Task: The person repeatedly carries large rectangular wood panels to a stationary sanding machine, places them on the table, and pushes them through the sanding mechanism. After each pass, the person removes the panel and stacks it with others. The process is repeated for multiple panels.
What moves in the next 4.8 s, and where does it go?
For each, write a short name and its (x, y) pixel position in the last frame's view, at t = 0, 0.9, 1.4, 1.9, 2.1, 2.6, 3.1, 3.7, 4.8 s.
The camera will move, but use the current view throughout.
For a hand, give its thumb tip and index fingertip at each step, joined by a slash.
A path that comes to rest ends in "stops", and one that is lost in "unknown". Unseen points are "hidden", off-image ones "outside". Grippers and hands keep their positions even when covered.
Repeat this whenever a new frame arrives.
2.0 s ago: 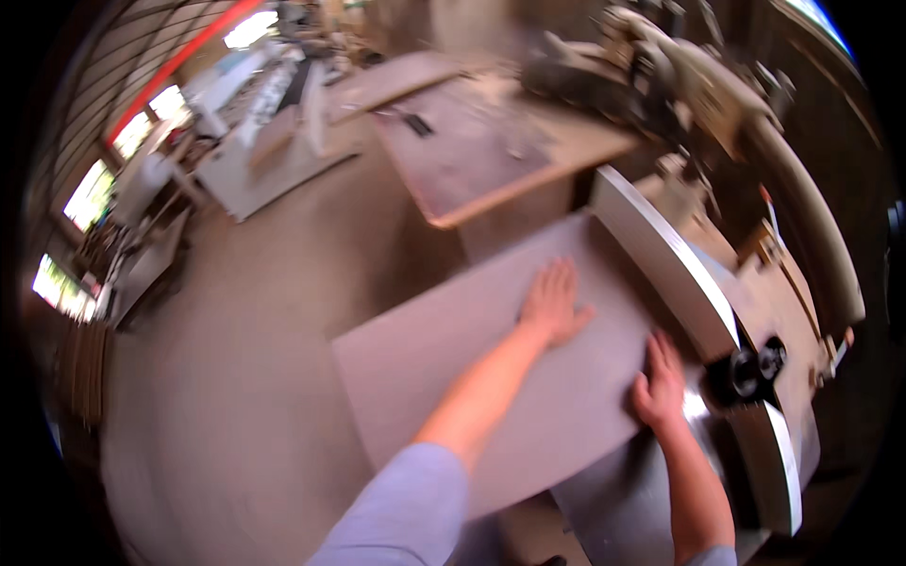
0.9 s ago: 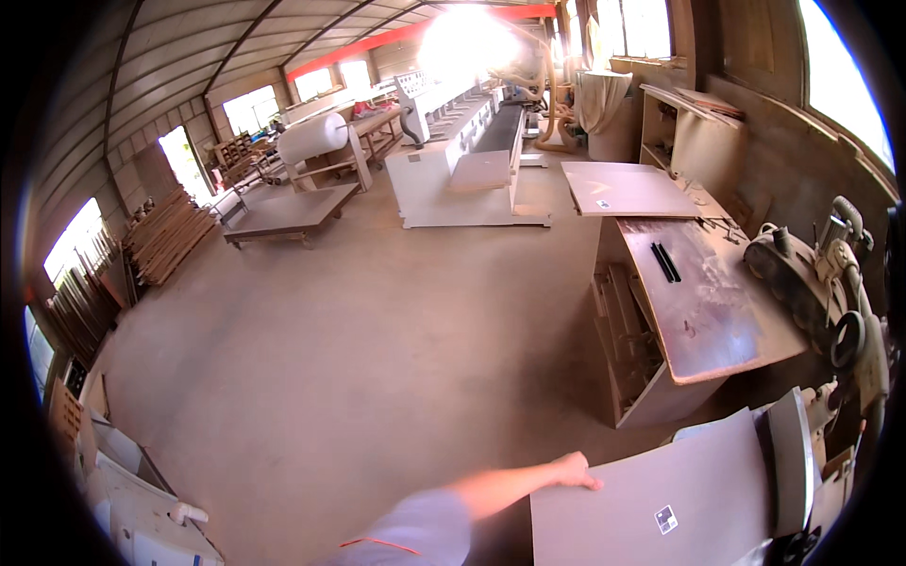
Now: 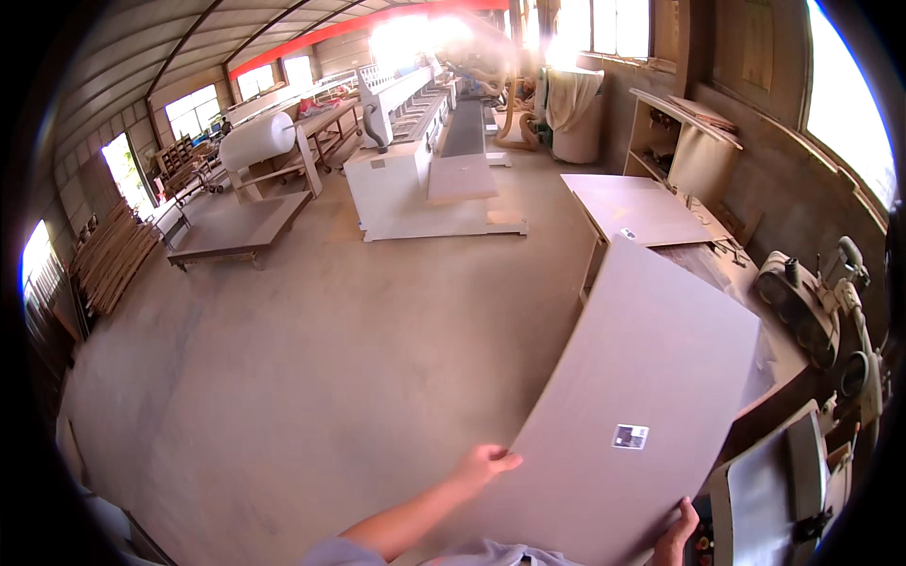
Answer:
gray-brown wood panel with label: (630, 417) (612, 262) (638, 227) (642, 216) (642, 217) (640, 214) (627, 204) stops
left hand: (520, 460)/(519, 462) (533, 277)/(537, 280) (575, 224)/(578, 228) (585, 201)/(582, 197) (573, 212)/(572, 202) (571, 211)/(568, 208) (520, 227)/(512, 227) (436, 232)/(429, 238) (439, 197)/(435, 194)
right hand: (686, 501)/(677, 495) (656, 335)/(652, 345) (664, 288)/(661, 299) (655, 276)/(660, 286) (644, 273)/(658, 282) (632, 263)/(650, 272) (629, 214)/(640, 207) (512, 206)/(515, 208) (498, 221)/(496, 229)

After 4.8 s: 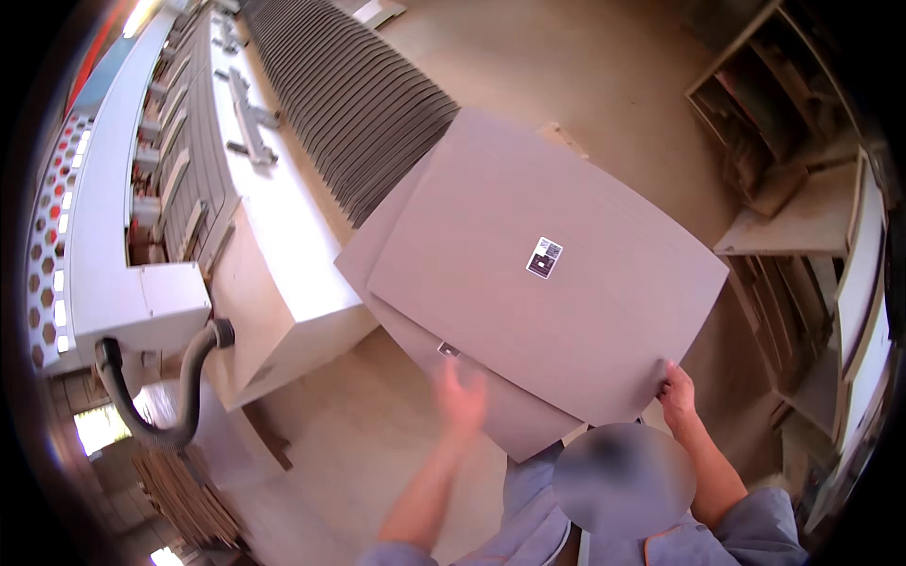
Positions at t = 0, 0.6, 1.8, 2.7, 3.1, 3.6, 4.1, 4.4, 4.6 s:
gray-brown wood panel with label: (545, 269) (595, 328) hidden hidden hidden hidden hidden hidden hidden
left hand: (484, 378)/(454, 359) (421, 344)/(416, 355) unknown
right hand: (670, 360)/(660, 358) (726, 406)/(717, 418) unknown

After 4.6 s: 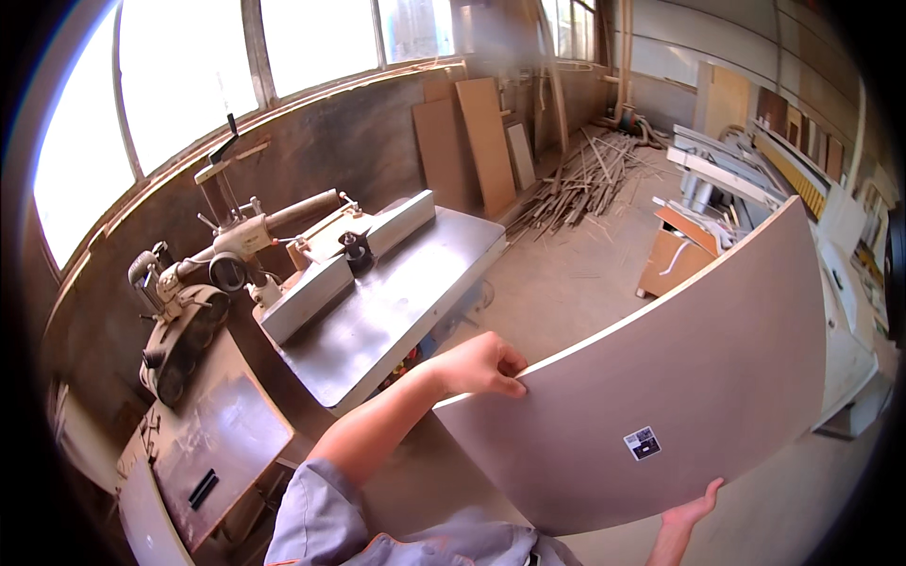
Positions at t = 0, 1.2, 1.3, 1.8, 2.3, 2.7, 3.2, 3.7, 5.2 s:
gray-brown wood panel with label: (654, 403) (526, 252) (515, 267) (503, 322) (499, 303) (480, 301) (477, 288) (483, 289) (472, 292)
left hand: (516, 389)/(517, 381) (500, 345)/(503, 346) (505, 365)/(508, 368) (574, 392)/(573, 398) (599, 332)/(593, 343) (573, 319)/(570, 328) (570, 314)/(568, 323) (571, 312)/(568, 310) (572, 310)/(567, 316)
right hand: (724, 476)/(706, 452) (511, 206)/(520, 204) (476, 234)/(484, 233) (448, 329)/(441, 333) (456, 311)/(442, 319) (532, 256)/(519, 268) (461, 240)/(443, 238) stops

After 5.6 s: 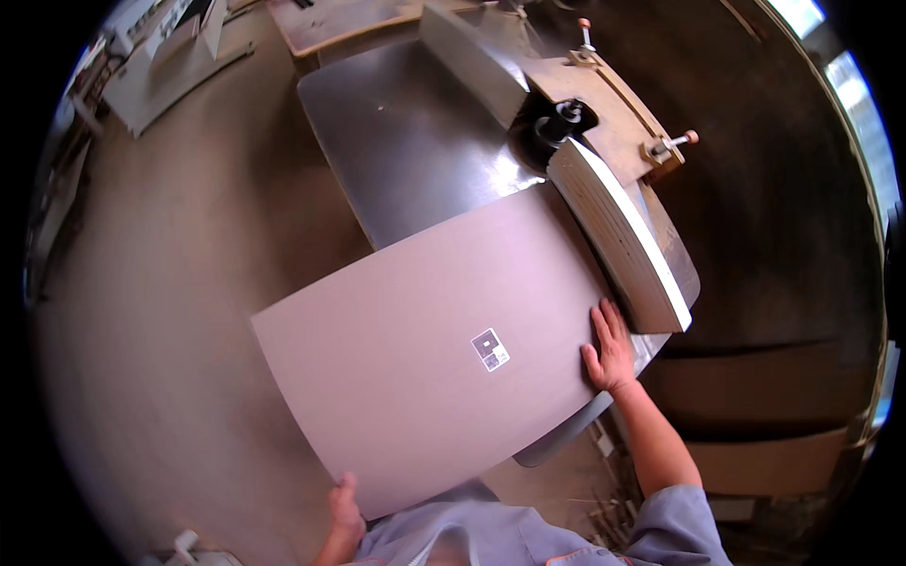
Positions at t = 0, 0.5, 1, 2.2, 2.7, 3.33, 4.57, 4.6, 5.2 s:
gray-brown wood panel with label: (453, 347) (443, 347) (441, 349) (467, 341) (481, 329) (466, 306) (437, 246) (443, 238) (412, 204)
left hand: (345, 476)/(358, 467) (385, 516)/(395, 484) (337, 509)/(349, 486) (516, 297)/(493, 250) (546, 253)/(521, 204) (531, 234)/(506, 186) (493, 181)/(469, 138) unknown
right hand: (586, 348)/(597, 311) (586, 345)/(597, 309) (582, 342)/(593, 309) (581, 356)/(601, 317) (579, 357)/(601, 315) (566, 338)/(588, 295) (534, 275)/(550, 234) (532, 273)/(548, 232) (505, 231)/(521, 193)

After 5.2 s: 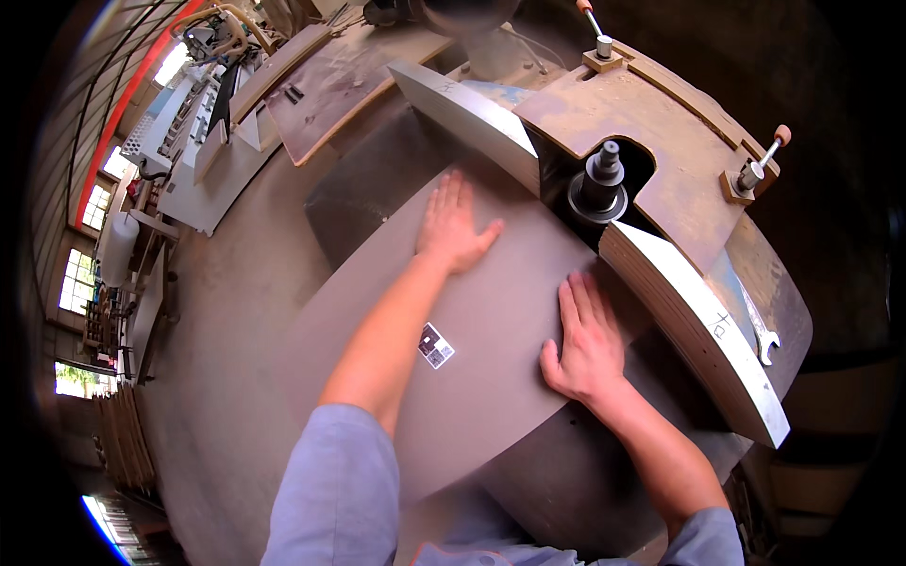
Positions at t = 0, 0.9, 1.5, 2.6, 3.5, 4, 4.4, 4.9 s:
gray-brown wood panel with label: (446, 328) (416, 274) (397, 236) (352, 247) (233, 139) (255, 99) (268, 77) (268, 65)
left hand: (497, 223)/(461, 179) (454, 181)/(425, 148) (428, 151)/(401, 124) (309, 234)/(307, 254) (193, 194)/(202, 190) (221, 154)/(224, 152) (234, 111)/(244, 113) (225, 188)/(226, 194)
right hand: (557, 343)/(571, 286) (504, 283)/(518, 232) (465, 234)/(479, 187) (465, 316)/(494, 303) (264, 168)/(281, 170) (280, 113)/(292, 117) (283, 92)/(297, 95) (266, 87)/(271, 75)

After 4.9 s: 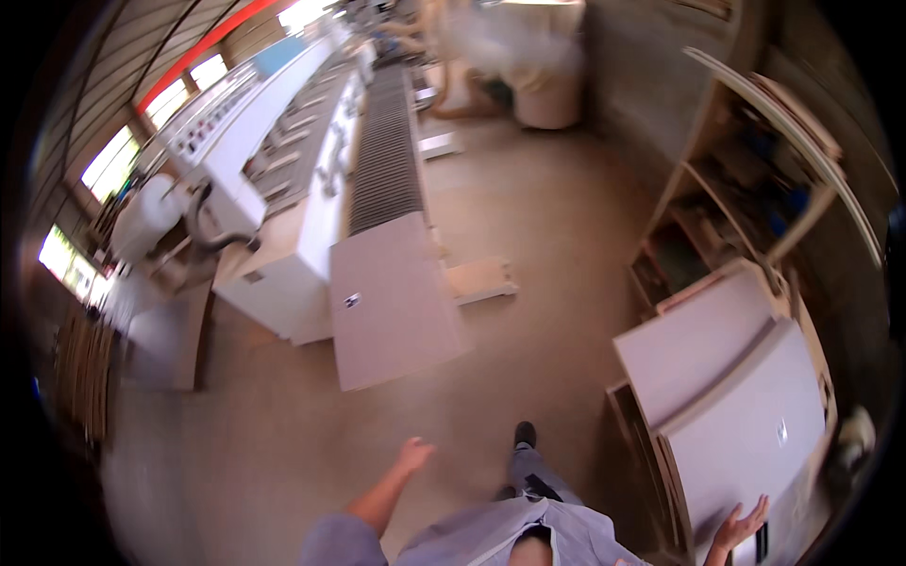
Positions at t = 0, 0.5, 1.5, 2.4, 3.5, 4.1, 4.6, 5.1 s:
gray-brown wood panel with label: (394, 300) (394, 300) (386, 299) (315, 203) outside hidden hidden hidden
left hand: (432, 448)/(421, 442) (354, 399)/(346, 404) (334, 361)/(346, 377) (233, 361)/(239, 346) outside unknown
right hand: (743, 497)/(764, 487) (481, 341)/(488, 321) (465, 324)/(472, 336) (564, 396)/(559, 373) unknown

